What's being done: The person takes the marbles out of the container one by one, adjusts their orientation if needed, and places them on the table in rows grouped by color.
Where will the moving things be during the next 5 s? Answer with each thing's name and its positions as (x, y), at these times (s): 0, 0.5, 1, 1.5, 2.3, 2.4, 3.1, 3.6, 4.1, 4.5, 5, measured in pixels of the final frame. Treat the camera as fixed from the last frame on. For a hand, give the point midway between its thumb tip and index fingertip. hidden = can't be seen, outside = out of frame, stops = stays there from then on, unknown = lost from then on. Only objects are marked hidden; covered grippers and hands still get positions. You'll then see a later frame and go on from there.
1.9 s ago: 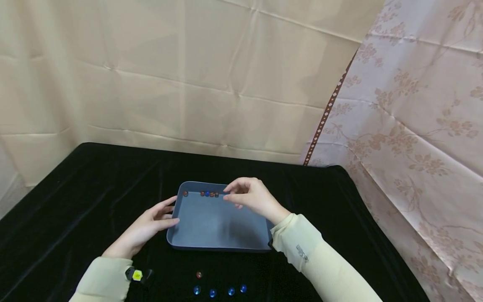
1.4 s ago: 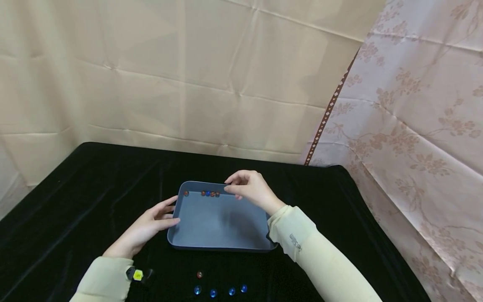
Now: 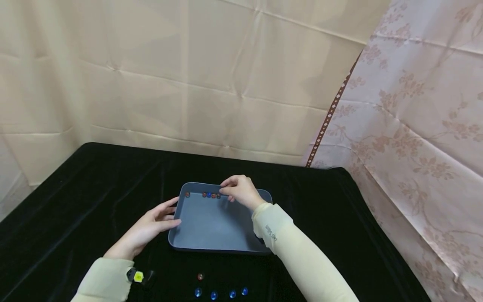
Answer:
amber glass marble: (219, 196) (219, 196) (219, 196) (218, 196) (218, 196) (218, 196) (218, 197) (217, 198) (219, 202) (221, 209) (223, 211)
right hand: (221, 189) (219, 193) (219, 194) (217, 197) (217, 200) (217, 200) (217, 201) (217, 201) (218, 205) (220, 212) (222, 212)

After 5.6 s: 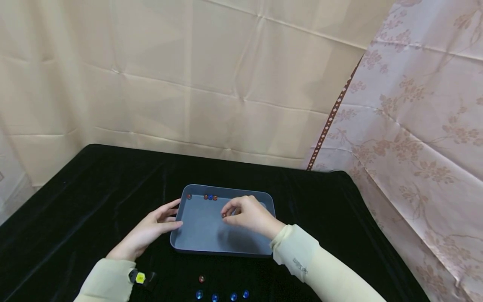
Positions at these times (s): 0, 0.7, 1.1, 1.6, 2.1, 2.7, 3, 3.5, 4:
amber glass marble: (224, 216) (224, 226) (226, 235) (228, 246) (225, 260) (222, 268) (220, 270) (220, 273) (218, 275)
right hand: (223, 218) (222, 229) (224, 238) (226, 249) (223, 262) (220, 272) (219, 274) (218, 278) (216, 280)

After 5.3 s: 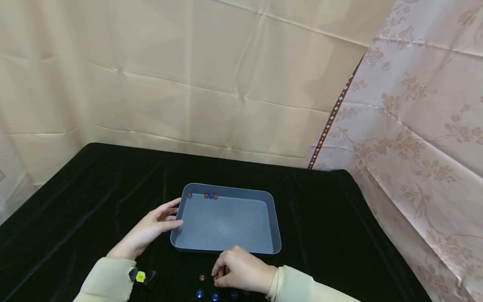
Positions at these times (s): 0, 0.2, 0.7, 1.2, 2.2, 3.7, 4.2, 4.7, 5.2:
right hand: (213, 281) (214, 282) (215, 279) (216, 269) (220, 225) (222, 200) (219, 199) (217, 198) (214, 198)

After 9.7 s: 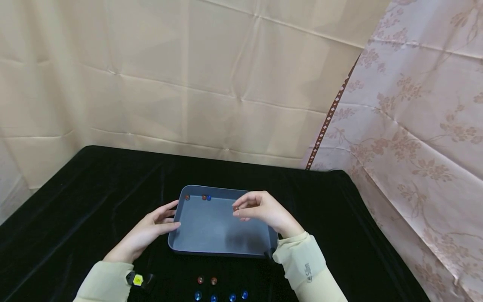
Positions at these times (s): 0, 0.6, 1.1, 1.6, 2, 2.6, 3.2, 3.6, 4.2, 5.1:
amber glass marble: (235, 209) (238, 223) (236, 244) (237, 252) (236, 259) (232, 273) (228, 280) (231, 280) (229, 282) (228, 285)
right hand: (235, 210) (236, 225) (233, 246) (235, 254) (234, 261) (231, 276) (226, 283) (228, 284) (226, 285) (226, 287)

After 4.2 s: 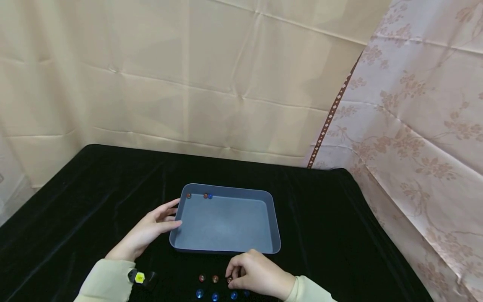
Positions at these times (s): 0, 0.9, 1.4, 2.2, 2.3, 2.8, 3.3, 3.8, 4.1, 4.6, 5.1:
right hand: (227, 284) (227, 286) (226, 279) (221, 248) (221, 244) (220, 225) (221, 211) (221, 202) (221, 199) (219, 193) (216, 193)

